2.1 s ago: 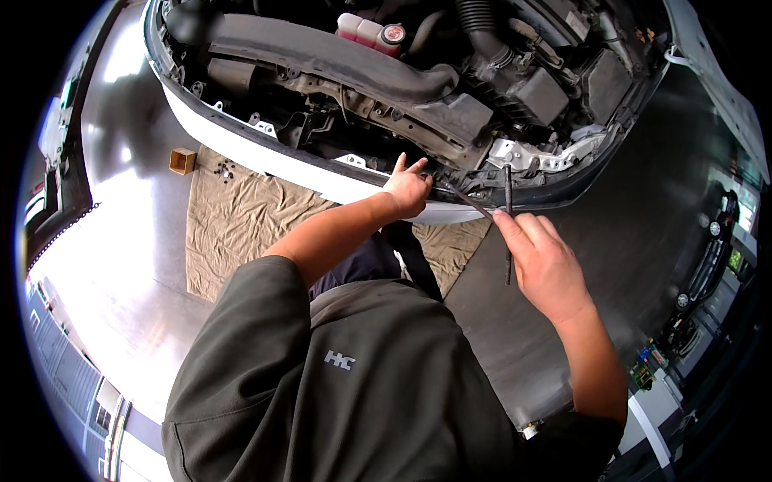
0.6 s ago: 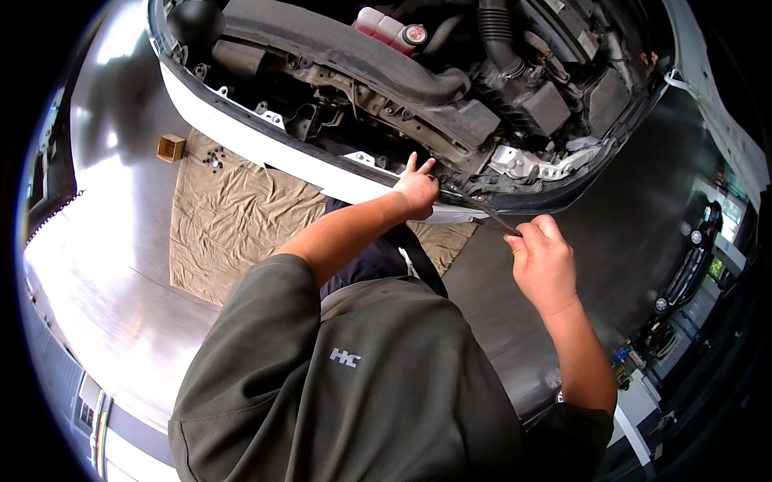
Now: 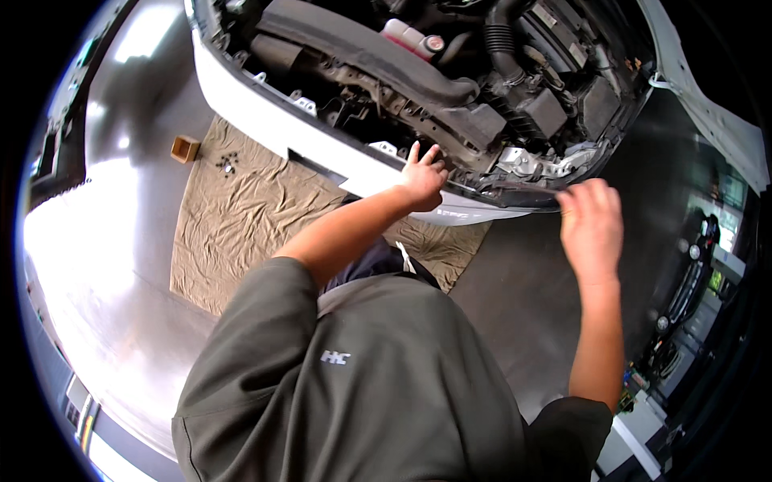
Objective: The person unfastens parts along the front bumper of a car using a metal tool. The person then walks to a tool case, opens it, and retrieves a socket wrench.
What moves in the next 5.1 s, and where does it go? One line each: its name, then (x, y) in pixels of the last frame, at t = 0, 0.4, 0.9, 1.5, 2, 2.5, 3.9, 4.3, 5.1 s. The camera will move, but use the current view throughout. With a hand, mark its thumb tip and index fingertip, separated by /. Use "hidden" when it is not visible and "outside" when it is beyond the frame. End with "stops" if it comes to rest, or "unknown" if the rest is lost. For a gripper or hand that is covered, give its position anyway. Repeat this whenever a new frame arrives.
metal T-handle wrench: (519, 188) (482, 163) (228, 62) (212, 33) (184, 33) (246, 56) (246, 63) (245, 54) (238, 56)
left hand: (434, 194)/(442, 175) (264, 271)/(263, 278) (252, 300)/(255, 298) (143, 216)/(148, 213) (172, 100)/(178, 98) (246, 79)/(269, 65) (266, 83)/(273, 85) (264, 78)/(273, 83) (261, 78)/(270, 81)
right hand: (565, 197)/(576, 198) (535, 183)/(528, 171) (255, 31)/(267, 27) (225, 10)/(235, 4) (194, 30)/(202, 25) (206, 27)/(223, 8) (196, 39)/(210, 26) (189, 33)/(200, 12) (190, 26)/(201, 6)

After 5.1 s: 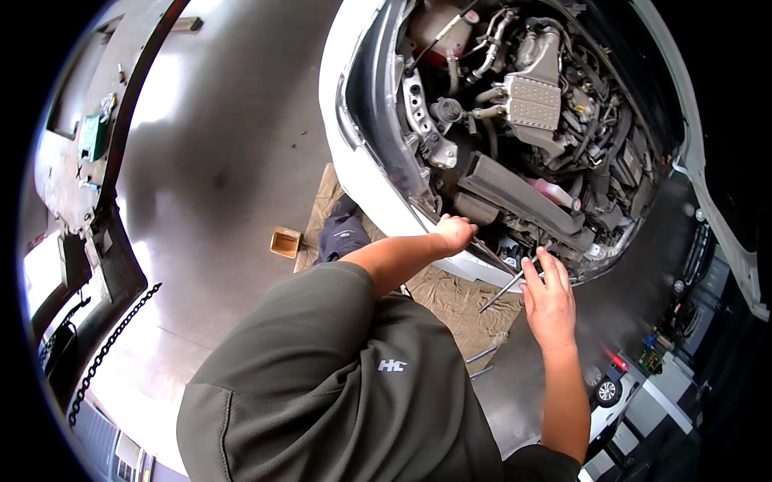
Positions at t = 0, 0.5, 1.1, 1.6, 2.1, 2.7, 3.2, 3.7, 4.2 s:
metal T-handle wrench: (502, 261) (498, 244) (495, 251) (491, 256) (493, 246) (514, 253) (499, 252) (497, 257) (505, 250)
left hand: (466, 239)/(468, 237) (465, 236)/(467, 232) (463, 238)/(465, 234) (461, 238)/(463, 233) (461, 235)/(462, 233) (497, 253)/(508, 247) (439, 243)/(445, 235) (486, 262)/(500, 245) (445, 218)/(457, 210)
right hand: (528, 284)/(530, 263) (531, 274)/(540, 247) (522, 257)/(531, 260) (518, 273)/(523, 258) (526, 269)/(521, 248) (535, 270)/(540, 247) (524, 260)/(543, 245) (527, 260)/(518, 251) (518, 262)/(526, 261)

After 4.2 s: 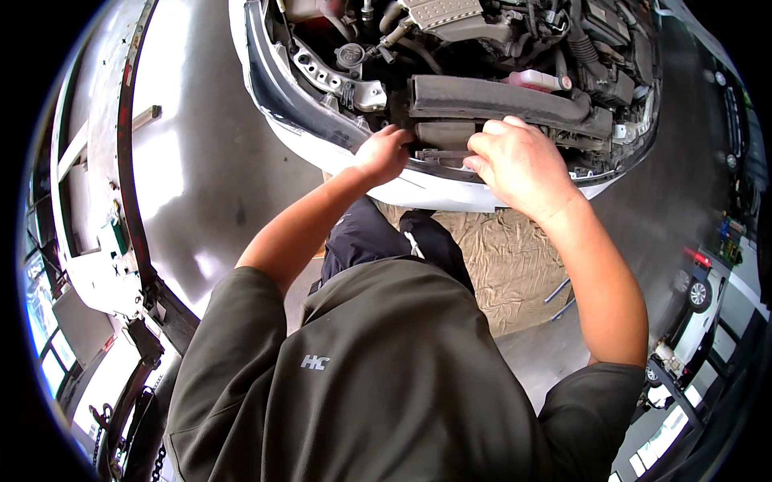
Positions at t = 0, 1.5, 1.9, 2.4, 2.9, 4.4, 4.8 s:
metal T-handle wrench: (449, 154) (459, 159) (421, 160) (421, 157) (467, 168) (431, 190) (204, 223)
left hand: (405, 154)/(415, 141) (403, 186)/(407, 155) (414, 181)/(417, 156) (437, 163)/(430, 156) (467, 168)/(474, 154) (334, 225)/(327, 213) (283, 290)/(286, 290)
right hand: (472, 161)/(485, 157) (500, 164)/(502, 167) (472, 167)/(477, 165) (469, 168)/(471, 161) (493, 157)/(499, 150) (482, 170)/(489, 160) (266, 133)/(273, 120)

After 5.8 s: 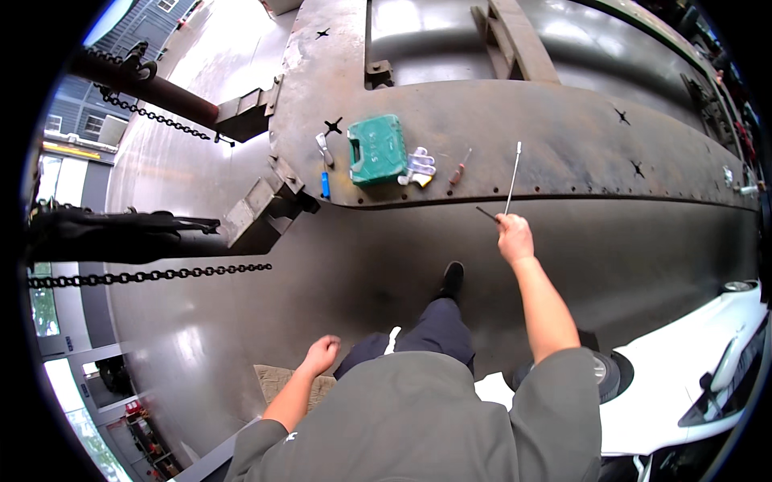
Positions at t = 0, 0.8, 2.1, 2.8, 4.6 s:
metal T-handle wrench: (510, 193) (507, 151) stops
green socket set case: (376, 149) (374, 150) (369, 176) (369, 179) (374, 147)
left hand: (334, 348)/(337, 346) (345, 159)/(344, 149) (336, 190)/(334, 193) (332, 198)/(331, 187) (341, 180)/(347, 185)
right hand: (498, 225)/(495, 220) (441, 215)/(439, 217) (385, 188)/(404, 195) (390, 210)/(403, 194) (364, 174)/(366, 172)

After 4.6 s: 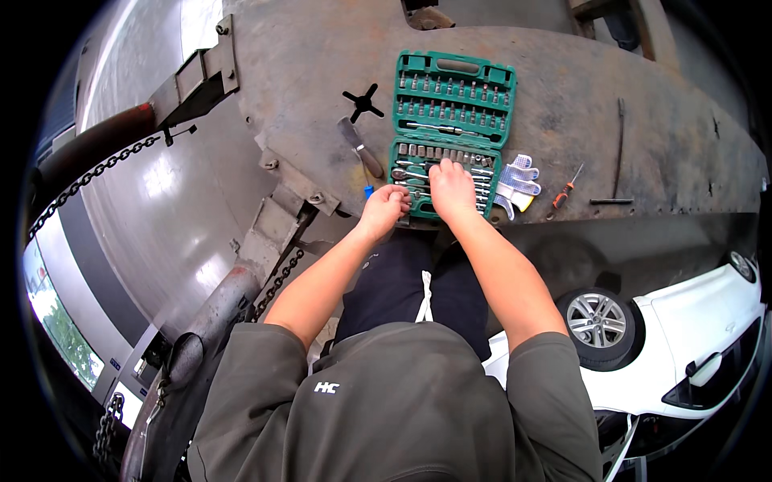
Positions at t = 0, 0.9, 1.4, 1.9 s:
ratchet wrench: (410, 176) (400, 210) (408, 209) (461, 283)
chrome socket: hidden hidden (481, 180) (484, 295)
left hand: (400, 192)/(408, 193) (403, 196)/(409, 196) (407, 193)/(425, 202) (469, 285)/(466, 295)
right hand: (436, 182)/(437, 178) (465, 194)/(493, 192) (488, 190)/(491, 188) (500, 297)/(488, 294)

